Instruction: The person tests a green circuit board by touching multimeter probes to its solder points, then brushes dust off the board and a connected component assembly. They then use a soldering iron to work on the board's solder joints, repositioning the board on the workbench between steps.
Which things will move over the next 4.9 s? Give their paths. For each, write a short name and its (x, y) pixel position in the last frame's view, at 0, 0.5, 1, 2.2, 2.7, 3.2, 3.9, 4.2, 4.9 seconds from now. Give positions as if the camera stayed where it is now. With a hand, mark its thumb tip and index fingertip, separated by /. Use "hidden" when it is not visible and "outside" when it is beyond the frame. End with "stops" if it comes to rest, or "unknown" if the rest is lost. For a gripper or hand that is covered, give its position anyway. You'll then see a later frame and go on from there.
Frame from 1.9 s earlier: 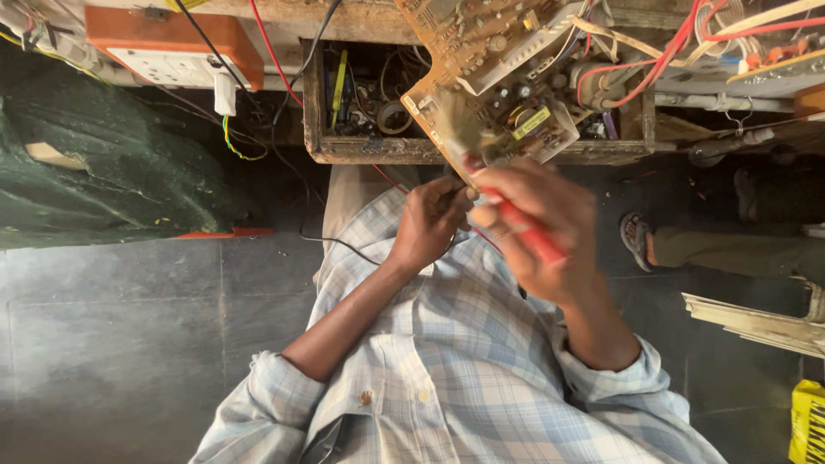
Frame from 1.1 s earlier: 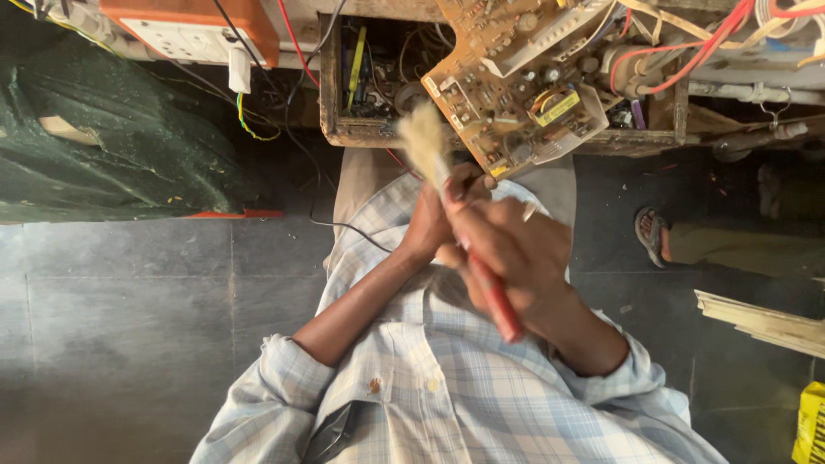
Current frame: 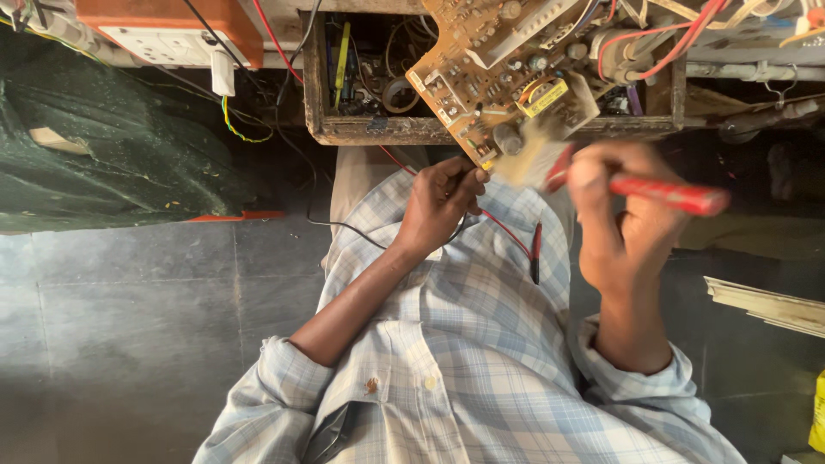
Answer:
red-handled paintbrush: (599, 180) (533, 231) (539, 226) (791, 180) hidden hidden hidden hidden hidden
large green and brown circuit board: (513, 62) (512, 69) (511, 70) (513, 21) (516, 11) (515, 16) (504, 76) (508, 155) (434, 100)
left hand: (483, 173)/(485, 182) (479, 189)/(482, 181) (475, 199)/(482, 179) (503, 181)/(515, 141) (510, 174)/(518, 148) (518, 163)/(526, 139) (467, 218)/(466, 186) (443, 265)/(410, 214) (308, 204)/(299, 142)
right hand: (621, 169)/(612, 175) (546, 232)/(545, 215) (525, 232)/(535, 214) outside unknown

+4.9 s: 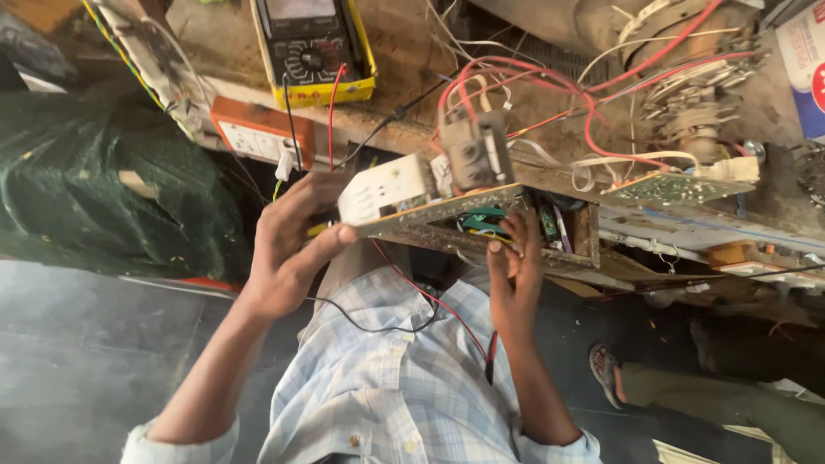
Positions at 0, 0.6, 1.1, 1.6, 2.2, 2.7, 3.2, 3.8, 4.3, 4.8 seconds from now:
large green and brown circuit board: (436, 200) (418, 196) (504, 174) (506, 158) (496, 173) (499, 179) (500, 179) (500, 165) (505, 164) (499, 173)
left hand: (354, 234)/(355, 201) (302, 155)/(331, 166) (425, 140)/(437, 144) (427, 124)/(434, 139) (390, 135)/(406, 146) (397, 146)/(420, 145) (398, 146)/(425, 149) (399, 137)/(424, 147) (400, 138)/(421, 141) (405, 150)/(436, 156)
right hand: (493, 247)/(526, 209) (530, 281)/(539, 249) (578, 243)/(576, 226) (576, 220)/(563, 213) (567, 240)/(576, 223) (560, 263)/(591, 238) (558, 261)/(581, 238) (557, 242)/(579, 221) (563, 232)/(565, 219) (559, 233)/(561, 219)

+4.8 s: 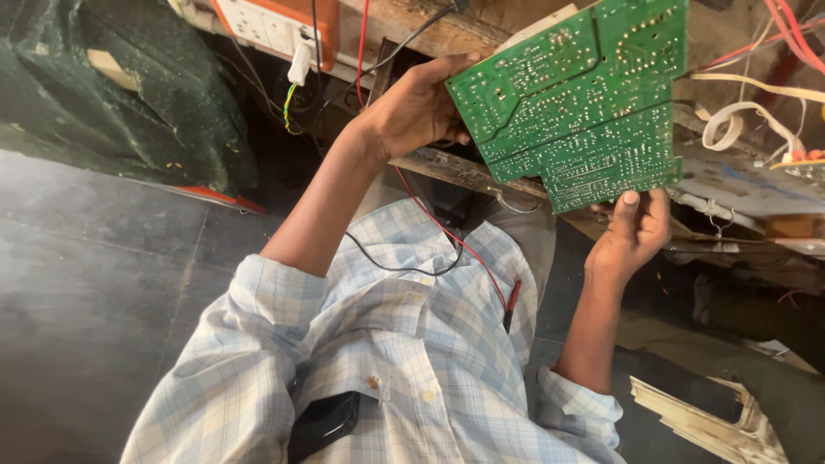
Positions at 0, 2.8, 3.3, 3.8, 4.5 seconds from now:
large green and brown circuit board: (577, 106) (599, 109) (594, 111) (614, 116) (630, 115)
left hand: (463, 60)/(500, 73) (481, 115)/(516, 122) (471, 121)/(509, 126) (477, 136)/(526, 122) (487, 138)/(540, 121)
right hand: (634, 191)/(636, 172) outside unknown

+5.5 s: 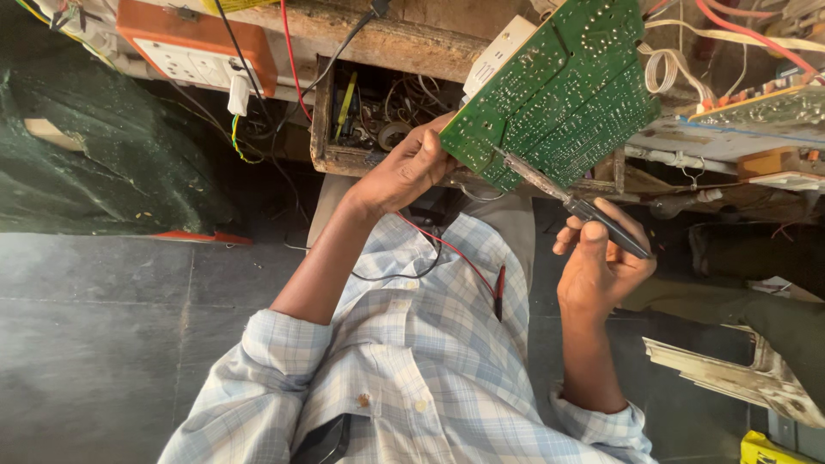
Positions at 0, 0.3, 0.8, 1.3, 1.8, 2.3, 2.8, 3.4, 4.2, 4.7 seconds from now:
large green and brown circuit board: (561, 93) (557, 96) (555, 97) (555, 94) (550, 95) (547, 98) (544, 98) (548, 106) (565, 120) (571, 122)
black-handled soldering iron: (574, 205) (570, 213) (575, 206) (574, 203) (570, 215) (568, 221) (569, 218) (526, 265) (579, 251) (558, 285)
left hand: (429, 138)/(488, 114) (428, 138)/(488, 114) (429, 139)/(490, 117) (428, 138)/(487, 118) (428, 137)/(489, 118) (426, 144)/(488, 132) (427, 150)/(486, 142) (451, 184)/(493, 160) (464, 206)/(499, 175) (485, 217)/(518, 169)
right hand: (592, 230)/(602, 203) (580, 242)/(594, 213) (596, 230)/(603, 204) (596, 225)/(601, 202) (583, 234)/(600, 215) (576, 247)/(600, 225) (580, 246)/(596, 221) (515, 281)/(542, 275) (605, 266)/(593, 258) (550, 304)/(580, 297)

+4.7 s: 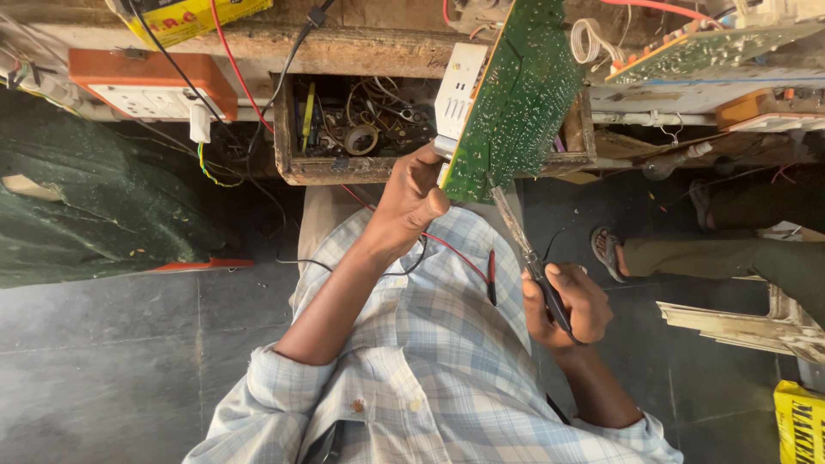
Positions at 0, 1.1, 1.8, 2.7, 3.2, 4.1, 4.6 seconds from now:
large green and brown circuit board: (512, 101) (539, 89) (537, 92) (522, 92) (526, 99) stops
black-handled soldering iron: (532, 262) (535, 258) (544, 263) (560, 244) (581, 237) (552, 258) (564, 256)
left hand: (440, 206)/(474, 154) (477, 200)/(490, 140) (469, 199)/(489, 151) (436, 188)/(472, 147) (440, 202)/(475, 150) (444, 207)/(478, 153) (444, 211)/(476, 150)
right hand: (528, 282)/(555, 271) (525, 275)/(554, 270) (531, 273)/(559, 270) (561, 260)/(578, 247) (594, 253)/(597, 240) (539, 277)/(571, 266) (566, 274)/(585, 254)

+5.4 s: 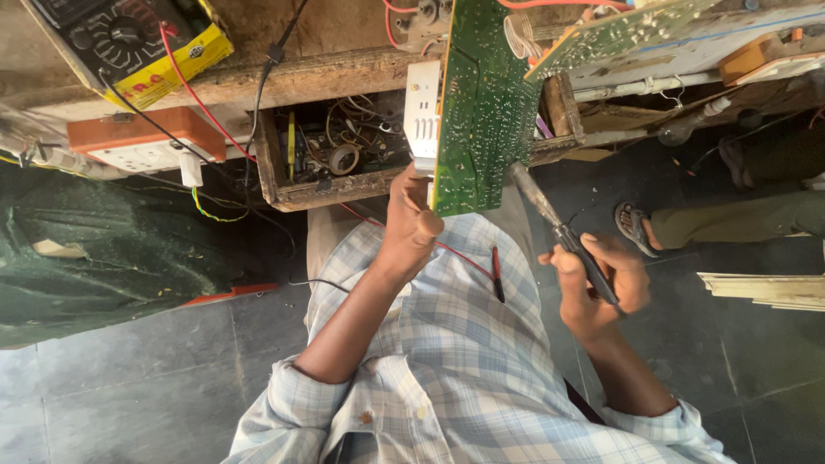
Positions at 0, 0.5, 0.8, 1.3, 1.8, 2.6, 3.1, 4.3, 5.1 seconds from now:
large green and brown circuit board: (482, 103) (480, 102) (479, 104) (475, 108) (500, 119) (448, 117) (427, 123) stops
black-handled soldering iron: (565, 237) (564, 237) (563, 227) (583, 213) hidden hidden (561, 200) (497, 201) (523, 225)
left hand: (431, 228)/(461, 161) (425, 229)/(457, 161) (423, 230)/(455, 163) (434, 230)/(459, 151) (524, 238)/(484, 168) (501, 241)/(467, 197) (402, 239)/(402, 166) (361, 227)/(374, 149) (375, 232)/(383, 165)
right hand: (567, 257)/(589, 238) (581, 255)/(586, 237) (587, 238)/(583, 226) (608, 224)/(604, 214) (703, 198)/(674, 180) (720, 184)/(674, 174) (597, 207)/(585, 198) (527, 199)/(517, 195) (543, 238)/(541, 217)

